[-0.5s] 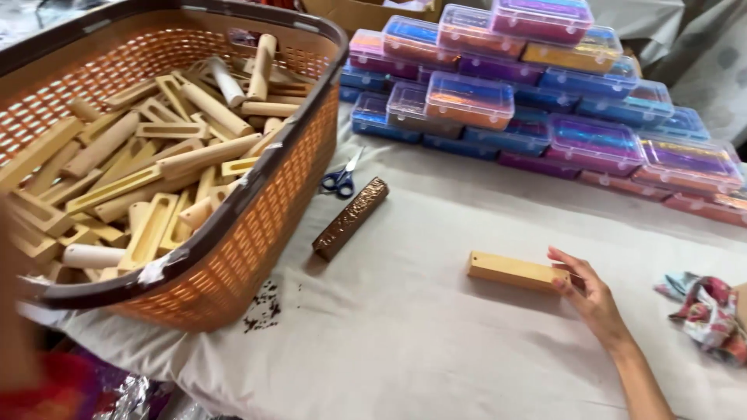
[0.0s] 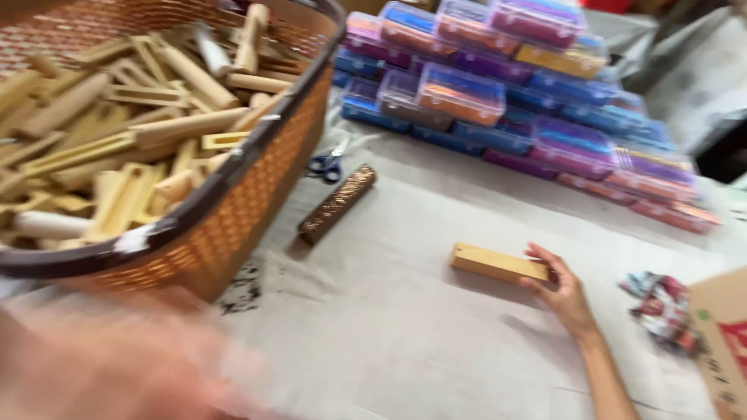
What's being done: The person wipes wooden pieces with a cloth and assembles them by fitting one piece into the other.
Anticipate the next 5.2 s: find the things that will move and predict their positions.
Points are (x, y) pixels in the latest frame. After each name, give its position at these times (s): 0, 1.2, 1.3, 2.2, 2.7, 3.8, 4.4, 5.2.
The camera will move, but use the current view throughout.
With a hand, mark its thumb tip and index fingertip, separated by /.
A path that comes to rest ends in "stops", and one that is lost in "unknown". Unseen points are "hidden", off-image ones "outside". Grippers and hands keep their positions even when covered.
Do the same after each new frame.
left hand: (366, 360)/(385, 364) (492, 279)/(489, 218) (491, 282)/(487, 219) outside/(384, 409) (220, 197)/(210, 159) (492, 290)/(497, 220) (477, 273)/(480, 217) (478, 271)/(477, 218)
right hand: (521, 282)/(531, 245) (532, 290)/(541, 254) (528, 291)/(539, 252) (546, 254)/(530, 234) (553, 261)/(533, 242) (562, 264)/(543, 244) (525, 284)/(536, 248) (524, 286)/(532, 252)

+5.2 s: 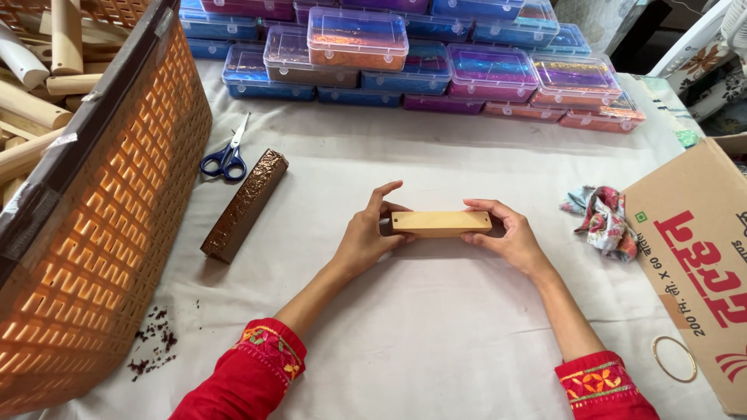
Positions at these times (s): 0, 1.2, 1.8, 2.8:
left hand: (412, 240)/(399, 182) (415, 254)/(373, 186) outside/(403, 419) (405, 238)/(387, 180)
right hand: (463, 241)/(464, 203) (457, 235)/(460, 196) (480, 212)/(462, 192) (455, 240)/(460, 196)

